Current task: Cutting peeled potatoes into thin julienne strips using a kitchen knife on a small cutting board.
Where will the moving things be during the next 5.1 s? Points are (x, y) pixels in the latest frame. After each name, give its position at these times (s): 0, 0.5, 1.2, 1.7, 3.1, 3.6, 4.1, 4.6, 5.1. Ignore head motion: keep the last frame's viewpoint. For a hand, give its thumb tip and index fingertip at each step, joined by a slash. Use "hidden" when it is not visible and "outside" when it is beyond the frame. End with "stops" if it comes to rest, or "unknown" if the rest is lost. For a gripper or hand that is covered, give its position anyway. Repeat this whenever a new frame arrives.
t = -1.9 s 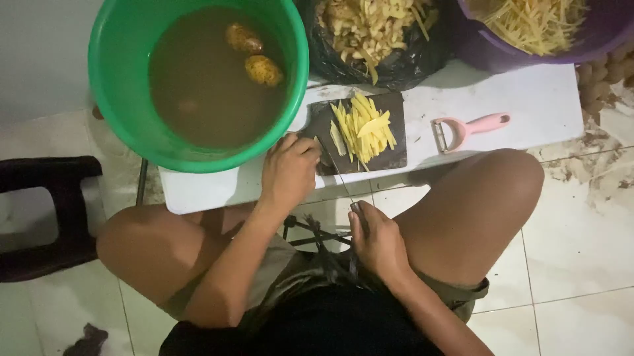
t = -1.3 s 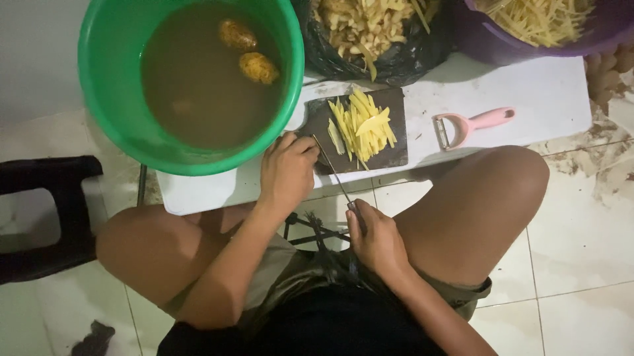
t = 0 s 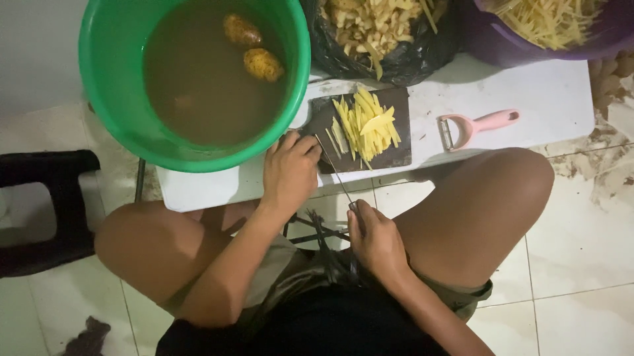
kitchen knife: (340, 180) (350, 184) (339, 181) (342, 185) (352, 185) (434, 164) (441, 163) (387, 170) (349, 182)
pointed potato slice: (377, 122) (377, 122) (377, 122) (377, 122) (377, 122) (377, 122) (353, 136) (327, 151) (324, 151)
small pile of potato strips: (365, 126) (365, 126) (365, 126) (365, 126) (365, 126) (365, 126) (385, 133) (366, 125) (366, 125)
left hand: (311, 160)/(319, 153) (314, 157)/(318, 155) (312, 158)/(318, 153) (312, 159)/(318, 154) (294, 149)/(303, 149) (339, 143)/(348, 138) (372, 129)/(388, 119) (322, 154)/(318, 137) (321, 157)/(322, 156)
right hand: (350, 216)/(354, 206) (359, 223)/(364, 212) (348, 217)/(353, 207) (352, 221)/(356, 210) (362, 221)/(365, 211) (433, 206)/(410, 202) (442, 204)/(418, 198) (396, 207)/(383, 203) (360, 214)/(363, 204)

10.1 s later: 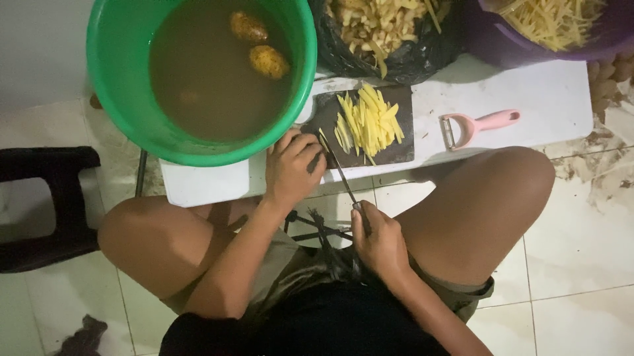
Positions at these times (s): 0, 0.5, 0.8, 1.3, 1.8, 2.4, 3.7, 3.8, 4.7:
kitchen knife: (344, 178) (342, 176) (346, 179) (348, 178) (357, 176) (362, 179) (468, 120) (468, 118) (457, 121)
small pile of potato strips: (369, 122) (369, 122) (369, 122) (369, 122) (369, 122) (369, 122) (385, 122) stops
left hand: (321, 151)/(319, 150) (319, 152)/(320, 151) (322, 167)/(322, 152) (328, 172)/(327, 159) (322, 174)/(325, 157) (361, 163)/(348, 137) (378, 115)/(401, 106) (386, 109)/(401, 104) (393, 105)/(395, 109)
right hand: (354, 214)/(357, 205) (354, 212)/(357, 204) (359, 218)/(363, 211) (356, 214)/(362, 206) (363, 207)/(369, 196) (362, 207)/(369, 197) (474, 161)/(444, 153) (475, 160)/(445, 153) (461, 163)/(438, 156)

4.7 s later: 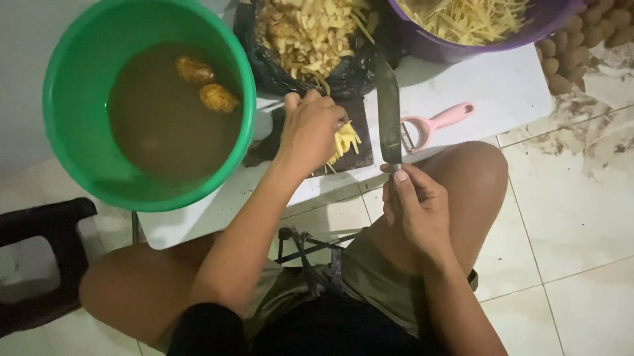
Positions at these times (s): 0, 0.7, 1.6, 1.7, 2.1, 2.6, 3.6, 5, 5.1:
kitchen knife: (390, 133) (320, 189) (322, 192) (321, 193) (318, 196) (314, 195) stops
small pile of potato strips: (342, 138) (324, 131) stops
left hand: (339, 123)/(343, 125) (277, 161)/(282, 155) (283, 174)/(283, 171) (285, 177)/(284, 175) (287, 174)/(289, 171) (287, 173)/(289, 169) (286, 174)/(286, 169) (281, 175)/(282, 172) (281, 175)/(282, 174)
right hand: (401, 174)/(380, 169) (336, 218)/(338, 208) (335, 224)/(341, 211) (335, 226)/(339, 213) (333, 228)/(337, 216) (324, 230)/(332, 216) (326, 232)/(332, 217) (321, 229)/(329, 214) (322, 227)/(328, 212)

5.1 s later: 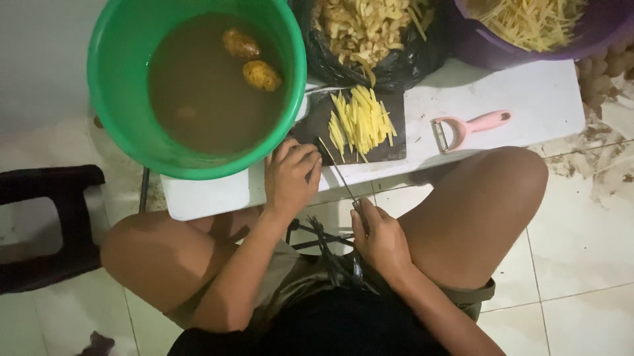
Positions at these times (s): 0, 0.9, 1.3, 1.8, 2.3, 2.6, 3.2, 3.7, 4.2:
kitchen knife: (345, 182) (362, 175) (447, 153) (439, 155) (433, 155) (429, 156) (428, 157) (423, 156) (364, 174)
oval potato slice: hidden hidden hidden hidden hidden hidden hidden (359, 114) (313, 126)
small pile of potato strips: (362, 121) (362, 121) (376, 121) (375, 129) (374, 123) stops
left hand: (320, 158)/(320, 157) (362, 148)/(347, 134) (381, 137)/(392, 122) (374, 130)/(379, 129) (364, 139)/(366, 132) (381, 145)/(383, 133) (376, 128)/(372, 125) (345, 119)/(346, 113) (292, 129)/(296, 120)
right hand: (352, 215)/(358, 201) (368, 206)/(373, 194) (446, 196)/(430, 178) (442, 194)/(431, 174) (436, 195)/(427, 173) (427, 199)/(419, 182) (431, 198)/(421, 180) (424, 201)/(413, 185) (376, 207)/(372, 195)

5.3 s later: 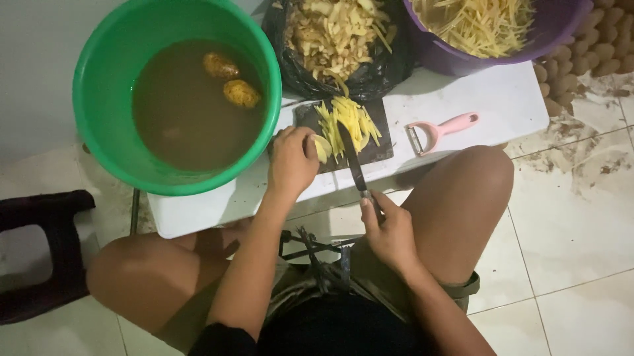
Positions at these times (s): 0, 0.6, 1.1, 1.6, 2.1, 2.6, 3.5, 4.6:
kitchen knife: (357, 173) (355, 171) (348, 179) (341, 182) (334, 183) (332, 186) (333, 184) (328, 179)
oval potato slice: (319, 150) (308, 146) (305, 162) (313, 150) (307, 151) stops
left hand: (310, 137)/(313, 136) (294, 141)/(301, 135) (304, 173)/(302, 160) (313, 156)/(311, 155) (308, 160)/(303, 162) (306, 162)/(309, 157) stops
right hand: (366, 202)/(367, 193) (366, 202)/(367, 192) (359, 208)/(362, 198) (353, 210)/(357, 202) (345, 214)/(349, 204) (339, 216)/(346, 206) (342, 218)/(350, 205) (337, 211)/(343, 199)

